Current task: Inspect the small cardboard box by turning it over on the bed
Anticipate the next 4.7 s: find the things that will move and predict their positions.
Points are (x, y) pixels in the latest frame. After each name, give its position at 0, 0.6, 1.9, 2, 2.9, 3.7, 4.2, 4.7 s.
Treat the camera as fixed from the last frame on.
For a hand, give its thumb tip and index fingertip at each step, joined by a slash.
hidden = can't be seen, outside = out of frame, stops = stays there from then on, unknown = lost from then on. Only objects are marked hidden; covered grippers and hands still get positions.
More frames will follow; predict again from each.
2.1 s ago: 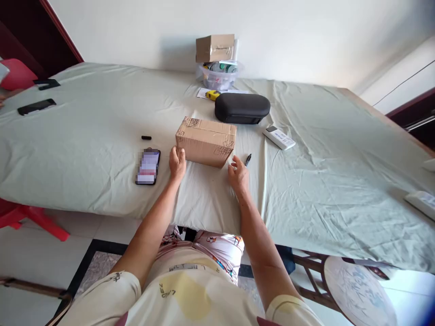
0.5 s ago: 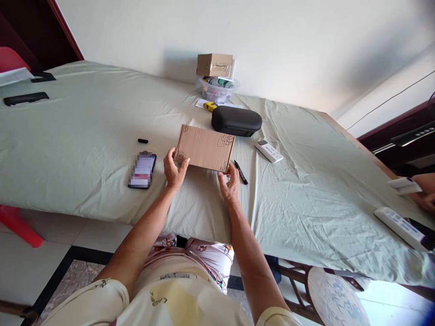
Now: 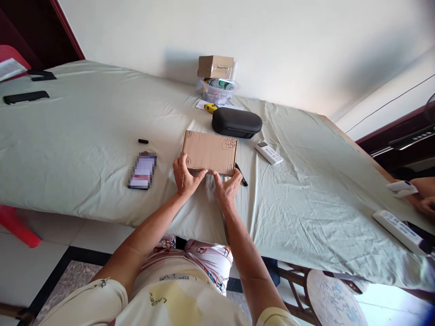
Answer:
left hand: (206, 169)/(185, 154) (192, 162)/(189, 152) (195, 166)/(197, 158) (195, 165)/(196, 158) (184, 161)/(184, 155) (189, 162)/(189, 163) (188, 166)/(187, 159) (205, 171)/(179, 154)
right hand: (215, 171)/(231, 168) (210, 176)/(213, 170) (226, 173)/(228, 162) (225, 173)/(227, 162) (230, 171)/(228, 167) (212, 175)/(219, 162) (214, 176)/(217, 164) (205, 178)/(207, 166)

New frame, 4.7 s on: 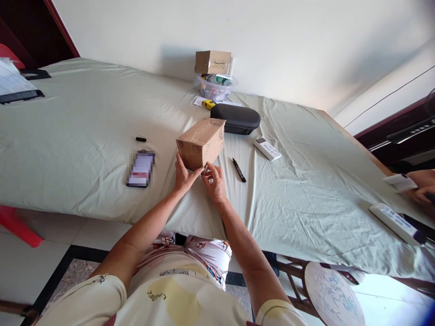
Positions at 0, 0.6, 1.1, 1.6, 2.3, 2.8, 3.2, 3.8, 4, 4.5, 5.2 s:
small cardboard box with scribbles: (201, 144) (204, 145) (211, 149) (213, 154) (215, 153) (214, 152) (214, 154) (212, 153) (210, 152) (201, 147) (212, 142)
left hand: (204, 168)/(178, 151) (201, 168)/(179, 149) (193, 165)/(182, 145) (188, 166)/(188, 146) (201, 169)/(200, 155) (199, 168)/(206, 156) (198, 168)/(205, 157) (195, 166)/(203, 155) (192, 164)/(199, 154) (182, 159)/(184, 149) (191, 165)/(186, 152)
right hand: (204, 175)/(205, 162) (201, 175)/(206, 164) (224, 168)/(233, 159) (238, 165)/(234, 169) (213, 170)/(220, 157) (208, 170)/(213, 156) (230, 168)/(236, 155) (231, 170)/(240, 156) (228, 169)/(235, 157) (225, 168)/(227, 160) (220, 171)/(228, 156)

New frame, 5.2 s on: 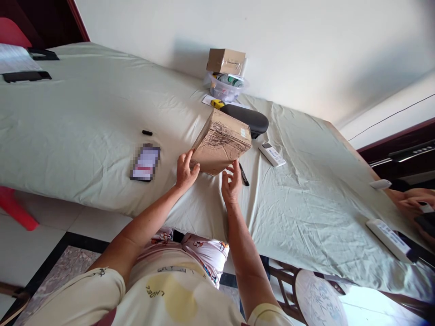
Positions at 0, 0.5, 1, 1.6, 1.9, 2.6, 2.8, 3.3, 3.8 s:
small cardboard box with scribbles: (220, 142) (221, 143) (213, 142) (217, 148) (219, 147) (216, 145) (215, 146) (215, 147) (208, 144)
left hand: (196, 163)/(193, 150) (196, 164)/(196, 155) (199, 162)/(188, 148) (200, 161)/(196, 157) (202, 166)/(201, 150) (209, 169)/(209, 157) (209, 169)/(209, 156) (207, 168)/(206, 156) (200, 162)/(195, 151)
right hand: (225, 172)/(235, 158) (221, 174)/(224, 167) (218, 173)/(220, 169) (215, 176)/(221, 165) (212, 174)/(214, 160) (222, 171)/(223, 158) (225, 171)/(231, 157) (225, 172)/(241, 157) (218, 173)/(225, 161)

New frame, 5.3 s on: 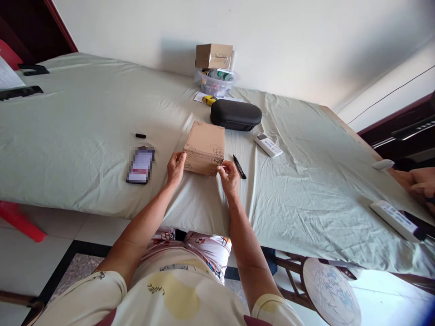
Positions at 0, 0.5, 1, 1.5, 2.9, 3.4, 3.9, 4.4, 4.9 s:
black marker pen: (239, 167) (239, 167) (239, 167) (239, 167) (239, 167) (239, 167) (239, 167) (234, 164) (244, 157)
left hand: (184, 152)/(183, 158) (183, 152)/(183, 154) (193, 161)/(189, 154) (193, 158)/(184, 150) (191, 155)/(190, 150) (193, 156)/(194, 149) (196, 156)/(193, 150) (196, 155)/(192, 145) (198, 157)/(190, 144)
right hand: (217, 165)/(219, 166) (213, 168)/(218, 158) (212, 167)/(221, 159) (207, 171)/(218, 163) (216, 166)/(220, 166) (218, 165)/(222, 165) (218, 165)/(221, 167) (238, 169)/(243, 162) (243, 163)/(248, 157)

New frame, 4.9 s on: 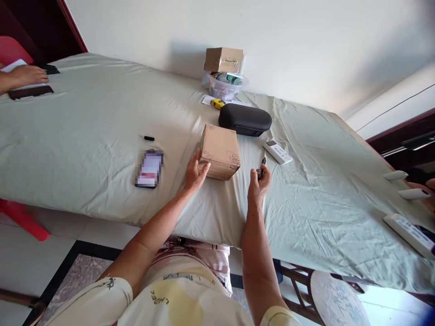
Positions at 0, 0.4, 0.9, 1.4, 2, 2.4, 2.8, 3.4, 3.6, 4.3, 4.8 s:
black marker pen: (262, 168) (227, 180) (222, 180) (211, 177) (258, 170) (252, 168) (251, 174) stops
smartphone with lit screen: (150, 169) (150, 169) (150, 169) (150, 169) (150, 169) (153, 168) (154, 166) (202, 173) (203, 175) (201, 175) (157, 165)
right hand: (253, 170)/(258, 165) (224, 182)/(224, 178) (219, 180)/(218, 176) (208, 178)/(205, 175) (249, 170)/(253, 166) (241, 175)/(244, 171) (250, 172)/(254, 166) (213, 194)/(209, 183) (203, 210)/(204, 201) (200, 202)/(205, 204) (202, 201)/(195, 192)

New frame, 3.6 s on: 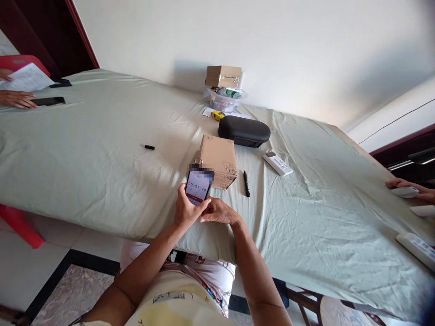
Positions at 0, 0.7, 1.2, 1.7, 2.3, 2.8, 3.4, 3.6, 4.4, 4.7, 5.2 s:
smartphone with lit screen: (198, 185) (196, 184) (154, 173) (148, 178) stops
left hand: (206, 198)/(186, 184) (204, 196)/(182, 183) (161, 181)/(145, 173) (177, 172)/(164, 157) (202, 174)/(208, 168) (197, 173)/(202, 165) (192, 166)/(195, 162) (193, 166)/(195, 165) (215, 181)/(192, 161) (218, 184)/(194, 161) (212, 181)/(198, 161)
right hand: (198, 221)/(200, 212) (196, 213)/(200, 215) (197, 211)/(191, 201) (235, 185)/(224, 187) (234, 180)/(233, 174) (236, 181)/(237, 171) (209, 187)/(222, 170) (207, 189)/(224, 169) (215, 186)/(215, 179) (213, 188)/(213, 182) (222, 183)/(225, 179)

